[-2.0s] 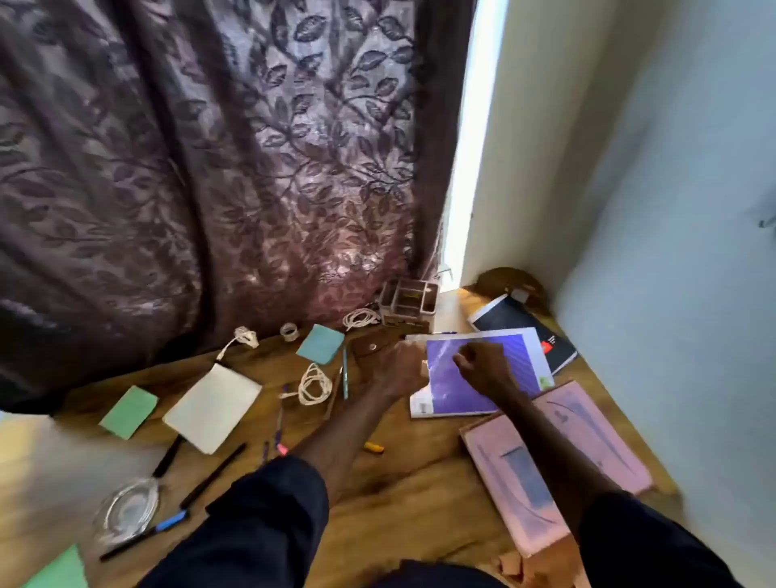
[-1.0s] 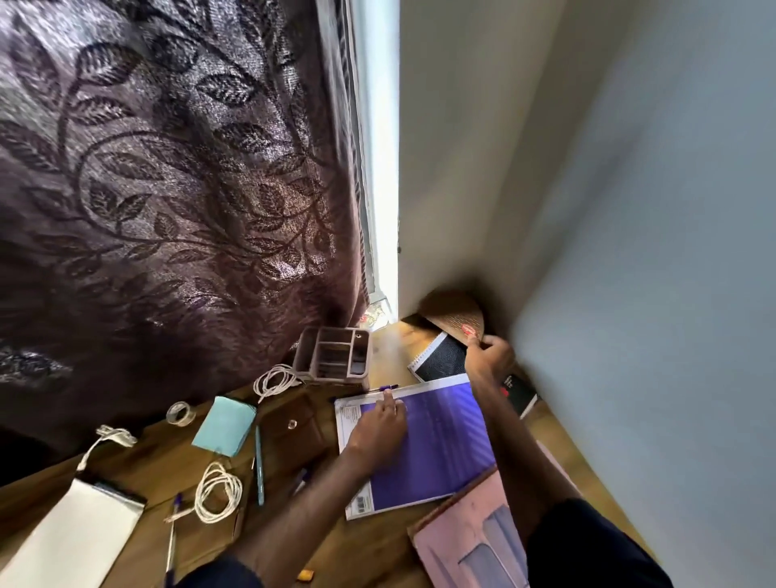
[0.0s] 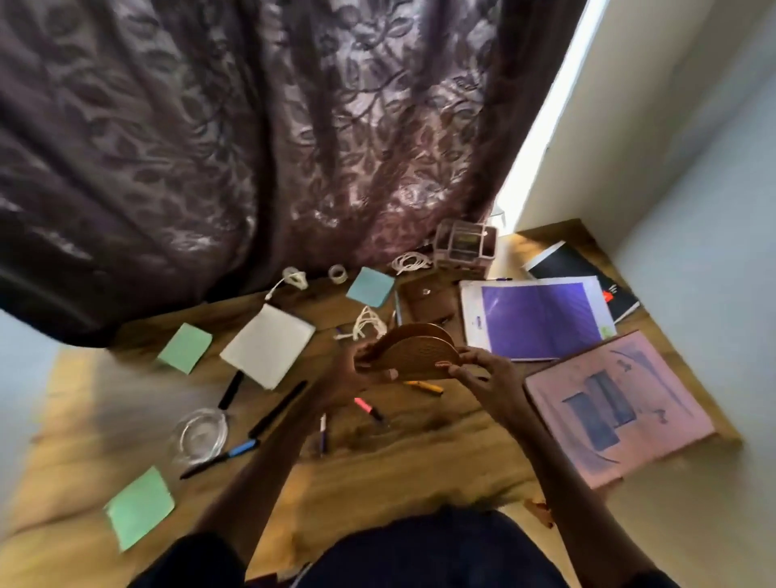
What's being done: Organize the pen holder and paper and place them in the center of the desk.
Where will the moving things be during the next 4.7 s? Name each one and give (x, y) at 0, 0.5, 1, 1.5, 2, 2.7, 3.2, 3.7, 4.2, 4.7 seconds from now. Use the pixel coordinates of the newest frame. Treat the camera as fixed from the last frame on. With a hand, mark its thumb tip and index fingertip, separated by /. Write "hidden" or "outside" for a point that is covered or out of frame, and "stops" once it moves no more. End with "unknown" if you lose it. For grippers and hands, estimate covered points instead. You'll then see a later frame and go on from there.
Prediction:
brown semicircular wooden holder: (412, 352) (371, 444) (384, 419) (379, 409) stops
stack of white paper napkins: (268, 346) (268, 346) (268, 346) (268, 346) (268, 346) (276, 342) (281, 342) (276, 317) (284, 326) (286, 337)
left hand: (394, 378)/(383, 349) (348, 476)/(346, 440) (351, 437)/(354, 405) (352, 428)/(341, 388) (286, 386)/(293, 382) (256, 344)/(223, 322) (260, 344)/(245, 322) (249, 325)/(248, 318) (251, 336)/(246, 328) (250, 340)/(248, 330)
right hand: (451, 371)/(452, 365) (399, 463)/(396, 422) (408, 432)/(407, 401) (378, 423)/(389, 368) (305, 380)/(309, 368) (293, 371)/(293, 365) (294, 371)/(294, 364) (275, 339)/(297, 323) (290, 325)/(301, 315) (299, 329)/(306, 323)

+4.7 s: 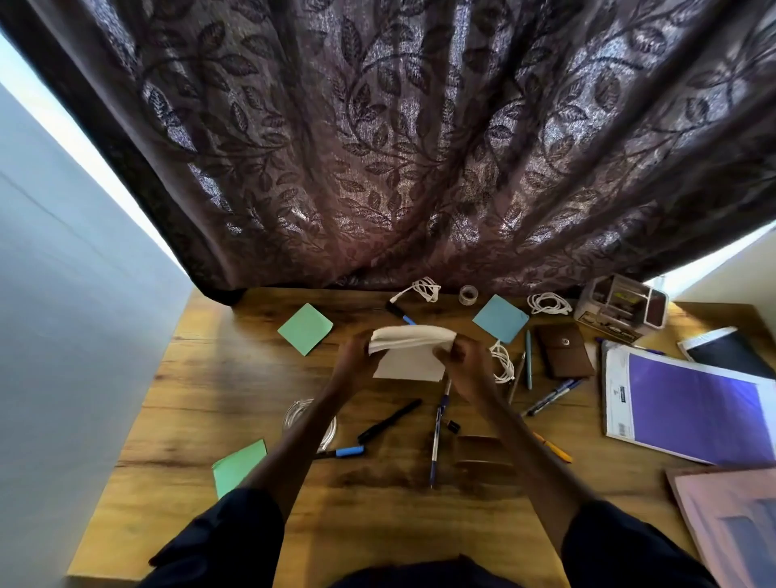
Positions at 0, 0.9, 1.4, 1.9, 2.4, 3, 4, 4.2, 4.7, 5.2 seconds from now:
brown semicircular wooden holder: (483, 451) (483, 451) (483, 451) (483, 451) (483, 451) (483, 451) (483, 451) (483, 451) (494, 460) (466, 424)
stack of white paper napkins: (411, 350) (464, 369) (492, 395) (519, 406) (525, 408) (510, 415) (518, 451) (508, 451) (510, 452) (511, 440)
left hand: (387, 348)/(383, 336) (418, 372)/(415, 382) (463, 389)/(457, 389) (507, 407)/(499, 410) (520, 414)/(518, 421) (501, 409)/(514, 417) (505, 446)/(504, 420) (500, 465)/(494, 419) (487, 467)/(489, 425) (476, 450)/(460, 411)
right hand: (436, 350)/(441, 345) (511, 361)/(515, 351) (536, 376)/(532, 370) (517, 415)/(517, 405) (529, 430)/(529, 415) (526, 448)/(517, 432) (529, 437)/(521, 426) (524, 443)/(519, 433) (519, 471)/(518, 430) (492, 436)/(511, 415)

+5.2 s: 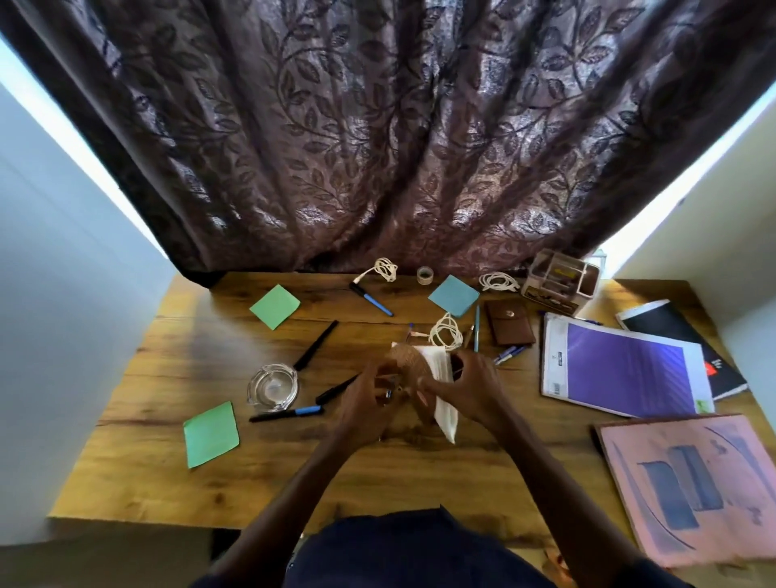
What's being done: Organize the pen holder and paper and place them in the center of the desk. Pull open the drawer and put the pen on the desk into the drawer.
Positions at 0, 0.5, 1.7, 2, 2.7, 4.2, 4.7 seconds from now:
brown semicircular wooden holder: (412, 382) (320, 348) (181, 301) (182, 310) stops
stack of white paper napkins: (440, 386) (305, 345) (166, 297) (160, 313) stops
left hand: (409, 394)/(397, 362) (323, 360)/(298, 342) (173, 311)/(148, 304) (183, 321)/(139, 305) (286, 364)/(279, 353) outside (493, 538)/(512, 537)
right hand: (421, 380)/(443, 366) (315, 311)/(315, 337) (271, 341)/(266, 346) (286, 350)/(279, 358) (332, 364)/(328, 368) outside (654, 548)/(604, 529)

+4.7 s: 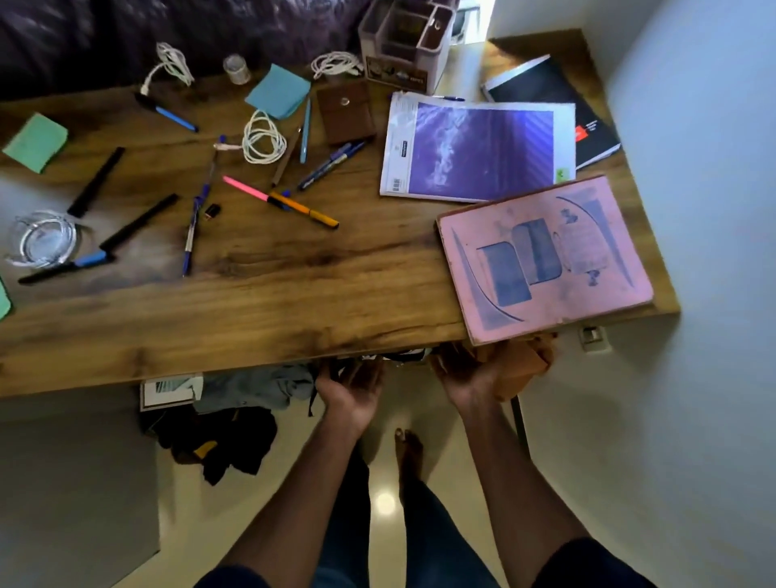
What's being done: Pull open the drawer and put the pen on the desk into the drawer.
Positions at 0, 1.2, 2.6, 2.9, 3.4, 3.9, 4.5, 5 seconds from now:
wooden desk drawer: hidden (447, 370) (466, 441) (473, 439) (491, 454) stops
left hand: (335, 354)/(364, 352) (429, 439)/(429, 428) outside outside (212, 544)/(229, 530) (46, 398)/(56, 384) (120, 309)/(141, 271) (137, 316)/(149, 263)
right hand: (496, 333)/(456, 328) (460, 409)/(460, 416) outside outside (300, 570)/(310, 564) (154, 419)/(162, 414) (187, 259)/(195, 228) (201, 219)/(208, 212)

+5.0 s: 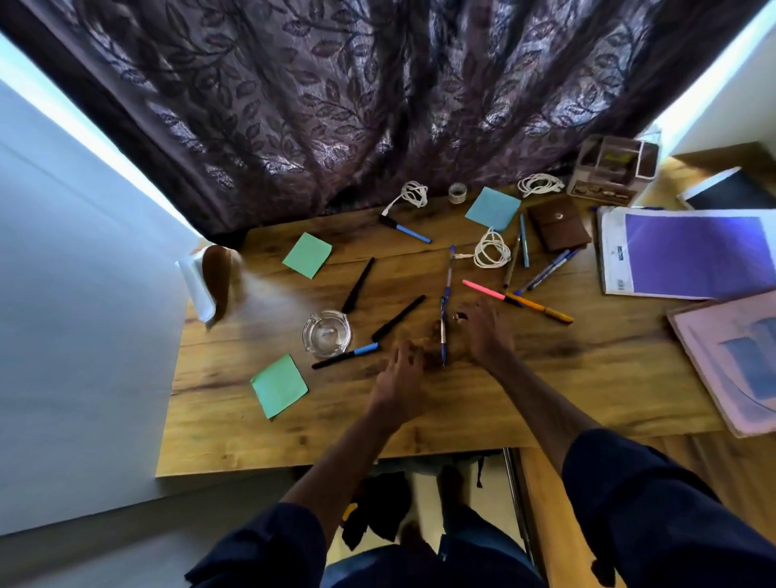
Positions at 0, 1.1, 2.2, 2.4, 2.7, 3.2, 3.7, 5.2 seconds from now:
small black USB drive: (461, 318) (551, 519) (583, 528) (585, 538) (587, 545) (587, 573) outside hidden
left hand: (418, 399)/(421, 354) (467, 496)/(477, 485) (525, 533)/(540, 501) (525, 531)/(540, 501) (524, 531)/(540, 501) (523, 529)/(535, 499) (428, 444)/(431, 434) (300, 317)/(299, 327)
right hand: (465, 318)/(462, 311) (547, 520)/(552, 535) (583, 529)/(577, 533) (587, 538)/(582, 541) (589, 549)/(587, 544) (591, 542)/(604, 547) (460, 454)/(474, 462) (381, 296)/(377, 294)

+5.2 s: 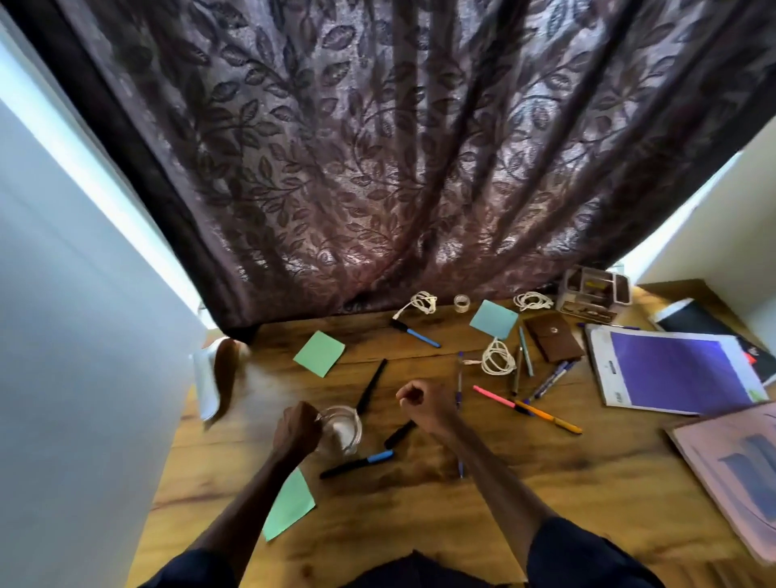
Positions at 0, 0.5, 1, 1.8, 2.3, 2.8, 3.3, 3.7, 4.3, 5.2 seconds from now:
clear glass ashtray: (338, 430) (282, 437) (207, 452) (206, 460) (206, 460) (206, 460) (206, 460) (206, 460) (206, 460) hidden
black pen with blue cap: (358, 464) (358, 464) (358, 464) (358, 464) (368, 460) (367, 438) (365, 448) (440, 503) outside outside
black pen: (399, 435) (399, 435) (399, 435) (399, 435) (399, 435) (416, 414) (405, 430) (475, 467) outside outside
left hand: (318, 419)/(315, 430) (266, 451)/(263, 458) (188, 464)/(183, 467) (258, 443)/(242, 428) (352, 439)/(352, 430) (363, 432)/(370, 430) (368, 434)/(363, 439) (443, 486)/(434, 492) outside outside
right hand: (405, 401)/(400, 398) (340, 414)/(336, 413) (307, 422)/(304, 421) (362, 426)/(359, 424) (385, 456)/(387, 442) (372, 422)/(375, 420) (407, 432)/(405, 423) (474, 485)/(482, 478) outside outside

